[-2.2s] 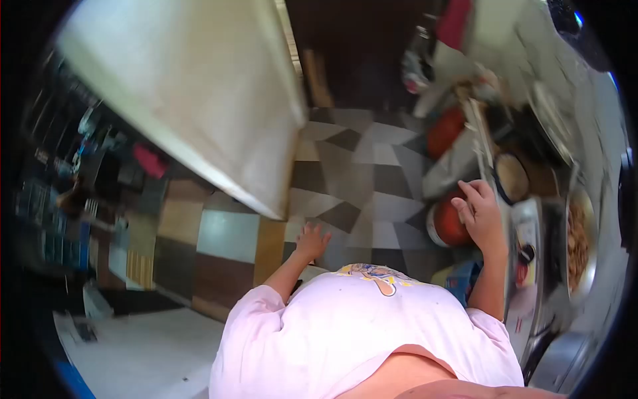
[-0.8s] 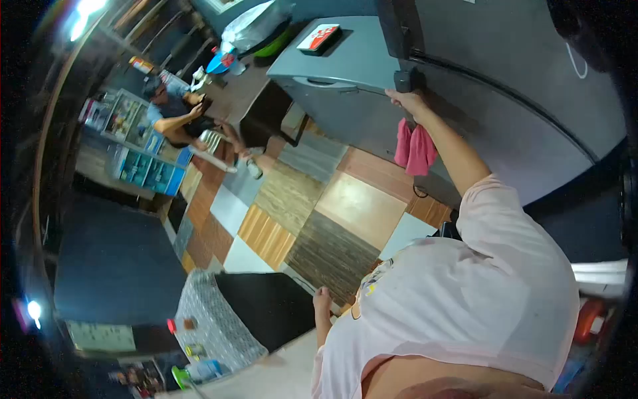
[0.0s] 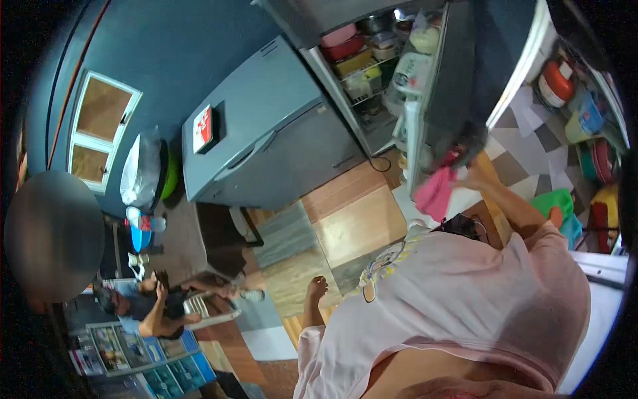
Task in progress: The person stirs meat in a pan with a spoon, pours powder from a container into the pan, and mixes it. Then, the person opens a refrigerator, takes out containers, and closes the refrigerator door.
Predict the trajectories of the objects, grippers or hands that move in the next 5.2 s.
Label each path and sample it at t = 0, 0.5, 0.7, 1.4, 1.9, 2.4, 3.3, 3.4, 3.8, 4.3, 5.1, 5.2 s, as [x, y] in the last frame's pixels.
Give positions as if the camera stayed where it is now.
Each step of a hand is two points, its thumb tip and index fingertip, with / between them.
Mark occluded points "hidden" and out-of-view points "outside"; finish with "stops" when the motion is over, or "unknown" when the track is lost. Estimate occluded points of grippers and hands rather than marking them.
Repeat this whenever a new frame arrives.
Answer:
gray refrigerator door with shelves: [439, 95] [493, 137] [493, 150] [483, 117] stops
long white plastic shelf rail: hidden [400, 174] [400, 174] [400, 174] [387, 187] [382, 200] [401, 160] [406, 158] [430, 159] [424, 167] [438, 147] [438, 141]
left hand: [324, 277]/[325, 278] [339, 163]/[339, 158] [345, 168]/[345, 163] [363, 197]/[363, 193] [388, 217]/[388, 212] [384, 220]/[382, 217] [388, 174]/[389, 175] [392, 162]/[393, 163] [416, 152]/[424, 146] [412, 165]/[417, 161] [444, 178]/[449, 175] [445, 176]/[450, 173]
right hand: [450, 182]/[453, 151] [520, 206]/[524, 200] [521, 224]/[525, 219] [397, 285]/[403, 286] [416, 332]/[411, 336] [421, 324]/[417, 329] [426, 299]/[416, 312] [431, 296]/[421, 298] [458, 312]/[441, 307] [467, 329]/[469, 322] [450, 207]/[455, 202] [450, 205]/[455, 203]

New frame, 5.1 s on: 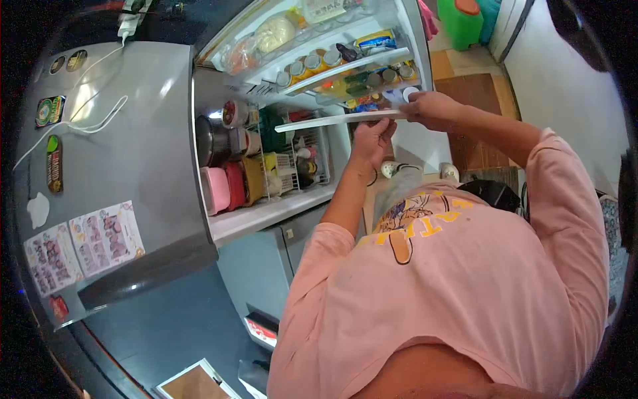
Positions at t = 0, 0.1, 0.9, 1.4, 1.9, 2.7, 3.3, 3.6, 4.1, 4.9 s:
long white plastic shelf rail: [344, 119] [340, 116] [373, 92] [374, 90] [367, 90] [359, 90] stops
left hand: [383, 118]/[382, 111] [382, 115]/[381, 108] [352, 102]/[352, 104] [365, 102]/[365, 103] [360, 99]/[363, 102] [256, 195]/[260, 191] [210, 216]/[213, 212] [209, 213]/[218, 208] [211, 213]/[227, 209] [210, 206]/[216, 208]
right hand: [414, 120]/[411, 112] [414, 118]/[413, 112] [414, 92]/[407, 86] [421, 87]/[417, 81] [381, 105]/[375, 102] [298, 88]/[287, 81] [335, 104]/[332, 109] [343, 112]/[353, 125] [356, 138]/[353, 144] [385, 153]/[378, 158]

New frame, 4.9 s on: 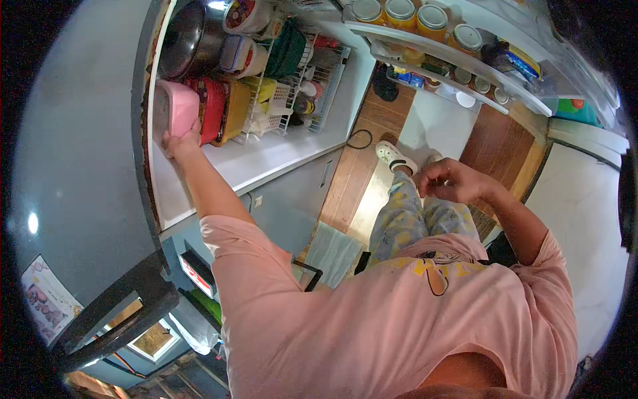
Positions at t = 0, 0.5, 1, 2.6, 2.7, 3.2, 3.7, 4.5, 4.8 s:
pink food container with clear lid: [175, 110] [175, 111] [179, 112] [243, 263] [235, 255] [209, 246] hidden hidden hidden
left hand: [166, 121]/[174, 121] [167, 125]/[169, 125] [168, 133]/[189, 130] [274, 298]/[268, 291] [254, 287]/[253, 276] [221, 174]/[228, 165] [191, 86]/[180, 90] [180, 84]/[178, 94] [188, 88]/[189, 90]
right hand: [436, 196]/[426, 197] [441, 192]/[433, 196] [443, 190]/[434, 192] [392, 168]/[388, 167] [388, 165]/[387, 164] [336, 157]/[324, 154] [236, 122]/[212, 113] [217, 130]/[211, 120] [216, 130]/[209, 120]

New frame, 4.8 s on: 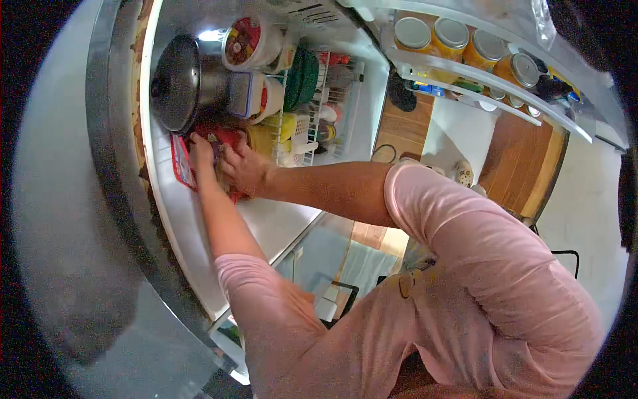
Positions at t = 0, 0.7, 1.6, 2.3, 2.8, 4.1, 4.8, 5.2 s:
pink food container with clear lid: hidden hidden hidden hidden hidden [253, 296] [350, 285] [293, 243]
red tub with labeled lid: [185, 160] [182, 156] [182, 152] [180, 151] [184, 153] hidden [193, 176] [193, 176]
left hand: [194, 132]/[195, 134] [194, 129]/[203, 131] [189, 130]/[189, 128] [180, 134]/[175, 137] [185, 132]/[182, 133] [273, 300]/[281, 290] [368, 297]/[372, 284] [320, 267]/[327, 243]
right hand: [239, 184]/[228, 171] [240, 181]/[231, 170] [243, 183]/[233, 169] [237, 180]/[227, 171] [235, 180]/[225, 171] [275, 308]/[289, 266] [394, 310]/[388, 286] [337, 247]/[344, 211]

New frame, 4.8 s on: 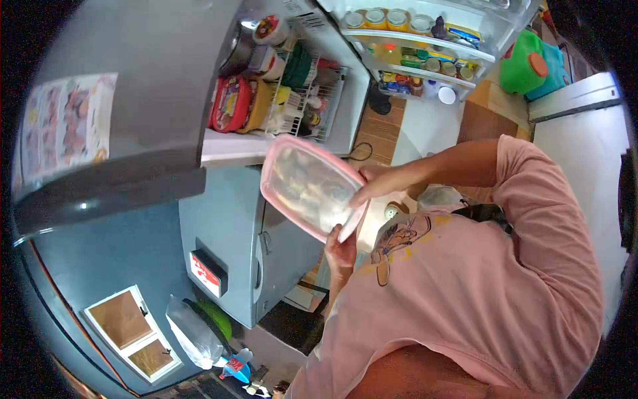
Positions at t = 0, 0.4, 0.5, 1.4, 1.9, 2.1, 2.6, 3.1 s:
gray refrigerator door with shelves: [429, 30] [429, 30] [429, 30] [429, 30] [421, 21] [411, 17] [391, 44] [315, 61]
pink food container with clear lid: [313, 190] [273, 123] [253, 115] [232, 106] [221, 101] [221, 101] [221, 101] hidden
left hand: [332, 228]/[337, 221] [290, 156]/[298, 145] [267, 141]/[277, 131] [231, 108]/[216, 117] [264, 126]/[269, 127] [359, 149]/[367, 153] [438, 154]/[420, 140] [353, 162]/[299, 169]
right hand: [351, 207]/[348, 197] [303, 122]/[313, 120] [273, 105]/[283, 106] [261, 97]/[255, 89] outside outside outside/[468, 1] [260, 90]/[264, 84]

